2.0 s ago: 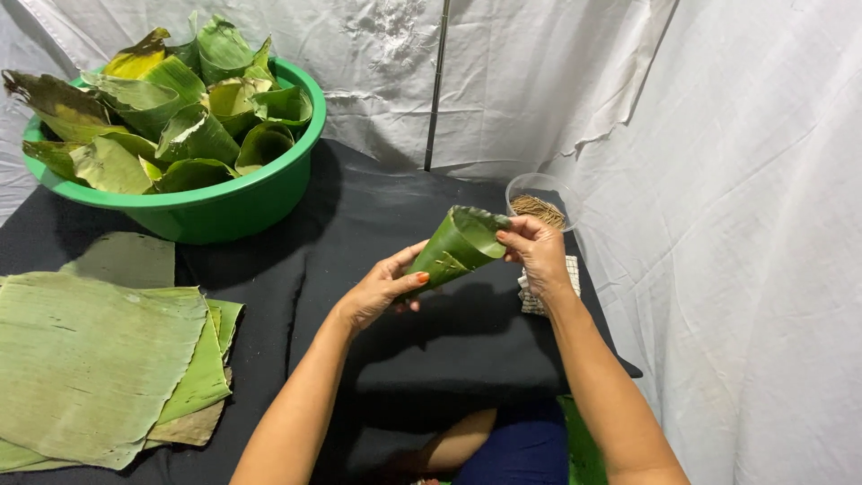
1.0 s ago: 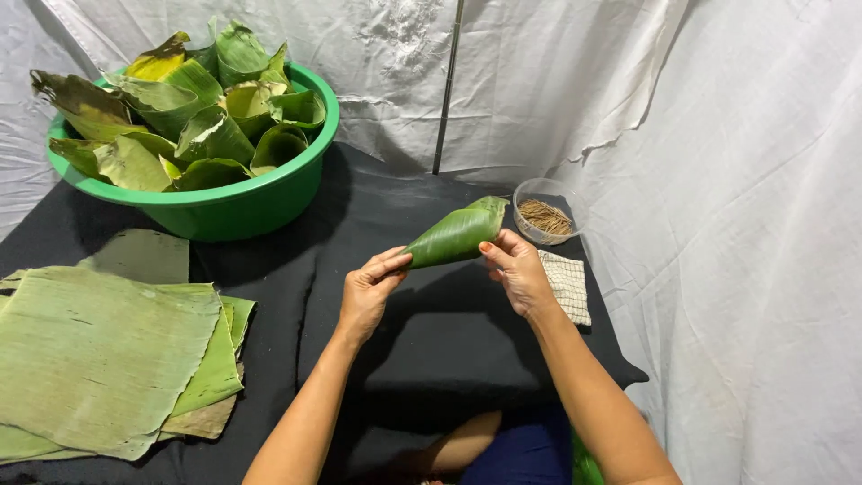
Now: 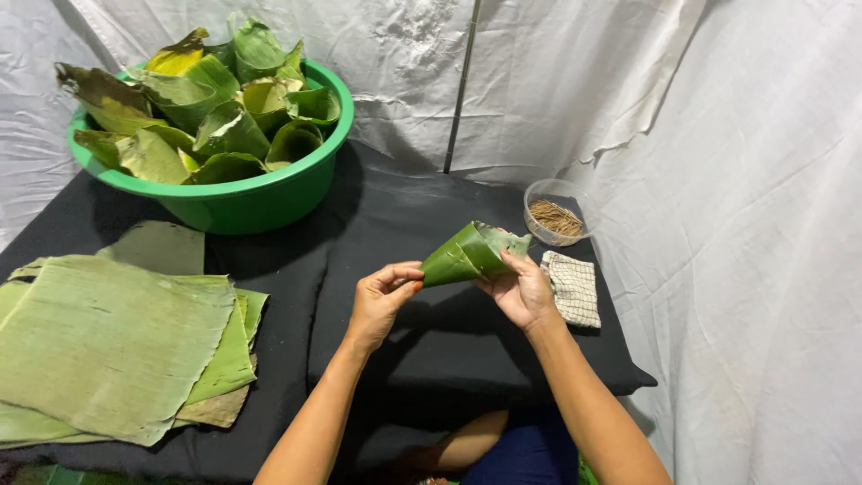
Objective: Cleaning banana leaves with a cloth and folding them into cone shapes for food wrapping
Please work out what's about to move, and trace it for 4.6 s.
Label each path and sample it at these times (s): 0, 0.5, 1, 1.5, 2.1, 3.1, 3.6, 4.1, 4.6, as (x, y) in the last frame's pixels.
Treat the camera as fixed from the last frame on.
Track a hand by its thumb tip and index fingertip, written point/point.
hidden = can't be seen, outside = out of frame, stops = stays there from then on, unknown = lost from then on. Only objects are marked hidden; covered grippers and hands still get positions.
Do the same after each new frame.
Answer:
banana leaf cone: (469, 257) (467, 272) (441, 249) (397, 163) (368, 83) (372, 91) (374, 91) (359, 91) (310, 127)
left hand: (426, 284)/(425, 272) (423, 296)/(429, 278) (408, 294)/(406, 253) (355, 214)/(342, 168) (308, 138)/(276, 80) (326, 166)/(317, 159) (306, 166)/(319, 165) (276, 121)/(282, 124) (280, 118)/(289, 118)
right hand: (506, 244)/(497, 234) (501, 238)/(479, 225) (471, 231)/(456, 221) (438, 154)/(410, 146) (375, 92)/(372, 75) (373, 94)/(372, 74) (382, 94)/(382, 72) (366, 92)/(360, 65) (341, 129)/(315, 101)

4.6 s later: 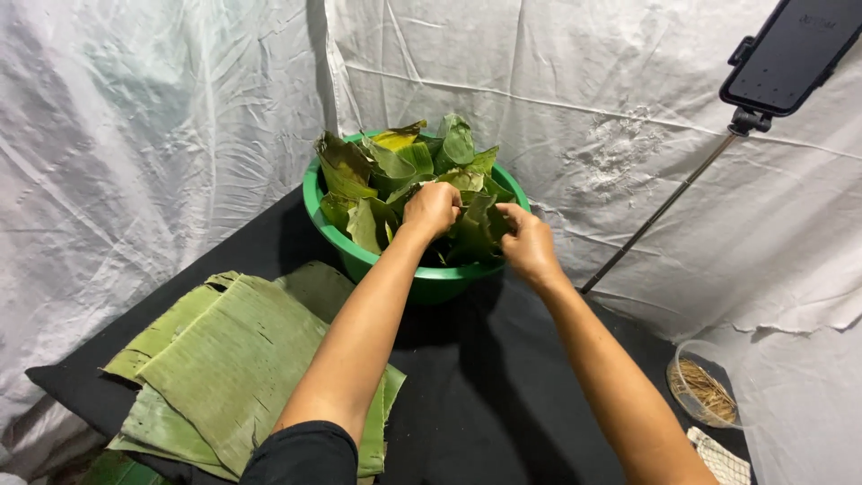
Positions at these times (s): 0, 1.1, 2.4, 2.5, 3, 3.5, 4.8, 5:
banana leaf cone: (478, 226) (445, 236) stops
rectangular banana leaf piece: (240, 366) (240, 366) (274, 359) (272, 358) (267, 356) (258, 345) (544, 400) (575, 413)
left hand: (454, 211)/(461, 212) (423, 241)/(428, 227) (194, 351)/(181, 324) (196, 352)/(177, 325) (182, 353)/(181, 315) (147, 367)/(151, 347) (457, 396)/(465, 374) (488, 408)/(498, 383)
right hand: (509, 239)/(494, 207) (464, 237)/(460, 214) (354, 393)/(352, 373) (350, 397)/(352, 370) (343, 418)/(345, 377) (343, 418)/(346, 374) (630, 438)/(635, 410) (664, 455)/(670, 427)

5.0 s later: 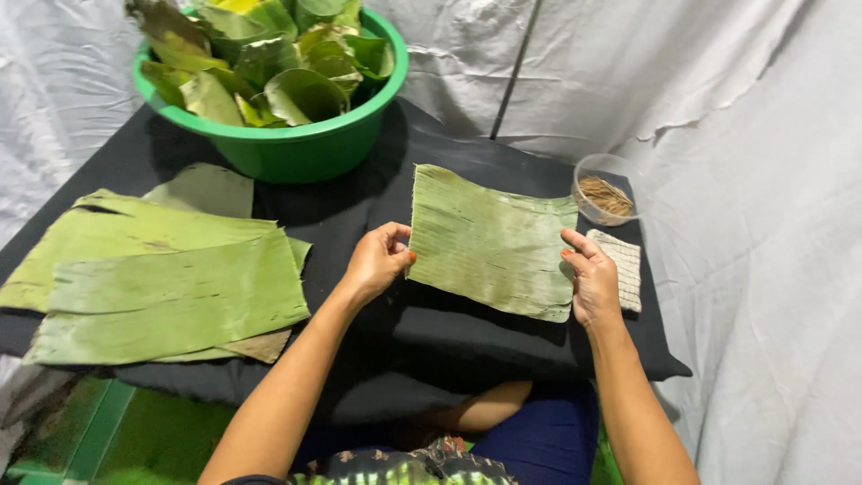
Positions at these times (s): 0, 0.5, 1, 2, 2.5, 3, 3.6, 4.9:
white checkered cloth: (618, 268) (603, 261) (615, 243) (533, 222) (445, 249) (563, 269) (476, 272) (572, 262)
left hand: (410, 260)/(416, 237) (429, 270)/(425, 243) (424, 271)/(427, 241) stops
right hand: (563, 255)/(568, 232) (600, 279)/(590, 252) (632, 257)/(616, 232) (529, 250)/(515, 230) (461, 279)/(432, 265) (571, 301)/(547, 279) (492, 305)/(464, 295) (579, 283)/(562, 269)

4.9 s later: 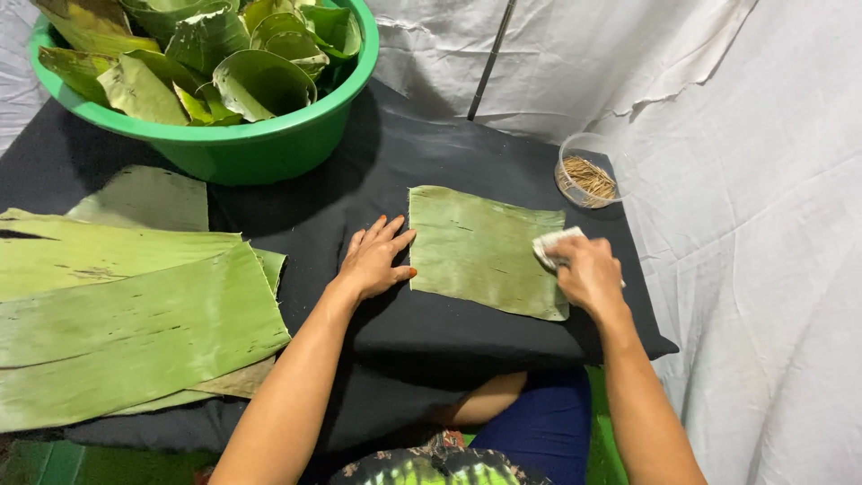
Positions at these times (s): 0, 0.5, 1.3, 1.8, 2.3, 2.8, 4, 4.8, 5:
white checkered cloth: (559, 248) (455, 201) (504, 222) (514, 246) (535, 235) (471, 224) (452, 243) (436, 272) (475, 250)
left hand: (413, 273)/(413, 232) (416, 273)/(423, 242) (416, 274)/(425, 244) (434, 264)/(436, 235) (551, 259)/(559, 235) (477, 248)/(486, 226) (456, 265)/(470, 244) (433, 292)/(446, 277) (471, 267)/(489, 249)
right hand: (567, 270)/(550, 257) (463, 229)/(444, 208) (495, 249)/(489, 223) (557, 249)/(558, 227) (570, 251)/(566, 222) (570, 253)/(566, 223) stops

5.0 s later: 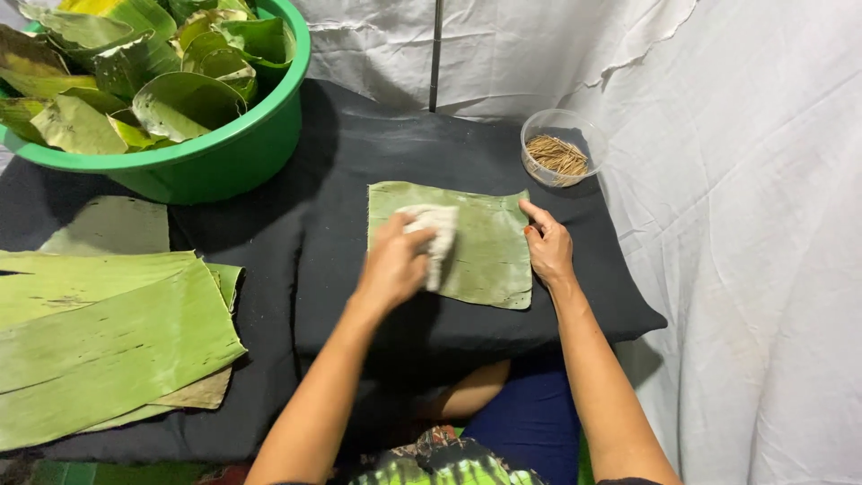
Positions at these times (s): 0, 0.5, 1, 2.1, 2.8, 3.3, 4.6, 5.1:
rectangular banana leaf piece: (451, 244) (449, 243) (449, 243) (449, 241) (449, 239) (452, 237) (450, 222) (434, 244)
white checkered cloth: (431, 240) (480, 220) (428, 215) (419, 217) (428, 239) (516, 231) (595, 245) (556, 235)
left hand: (419, 258)/(438, 237) (473, 237)/(485, 233) (419, 230)/(434, 216) (418, 235)/(430, 215) (383, 245)/(360, 215) (385, 248)/(375, 225) (359, 219)/(366, 203) (361, 249)/(364, 215)
right hand: (526, 231)/(519, 200) (525, 229)/(518, 199) (525, 229)/(518, 199) (524, 227)/(515, 197) (446, 230)/(447, 216) (516, 252)/(504, 225) (522, 217)/(525, 205) (554, 231)/(551, 214)

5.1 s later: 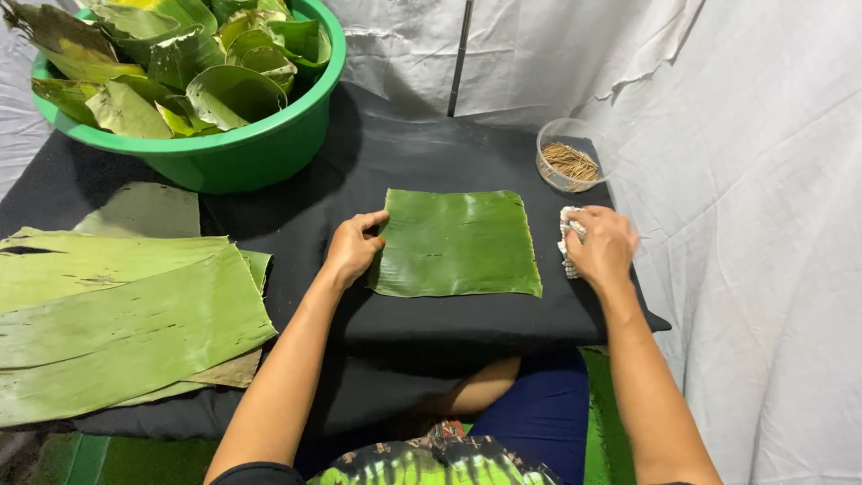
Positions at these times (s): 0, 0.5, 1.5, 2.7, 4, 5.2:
white checkered cloth: (574, 238) (517, 191) (511, 201) (399, 258) (514, 229) (467, 218)
left hand: (384, 245)/(388, 213) (383, 248)/(390, 236) (385, 251)/(393, 234) (384, 250)/(394, 238) stops
right hand: (571, 236)/(568, 219) (527, 221)/(513, 197) (524, 225)/(506, 209) (426, 287)/(393, 277) (531, 251)/(510, 239) (460, 229)/(460, 211)

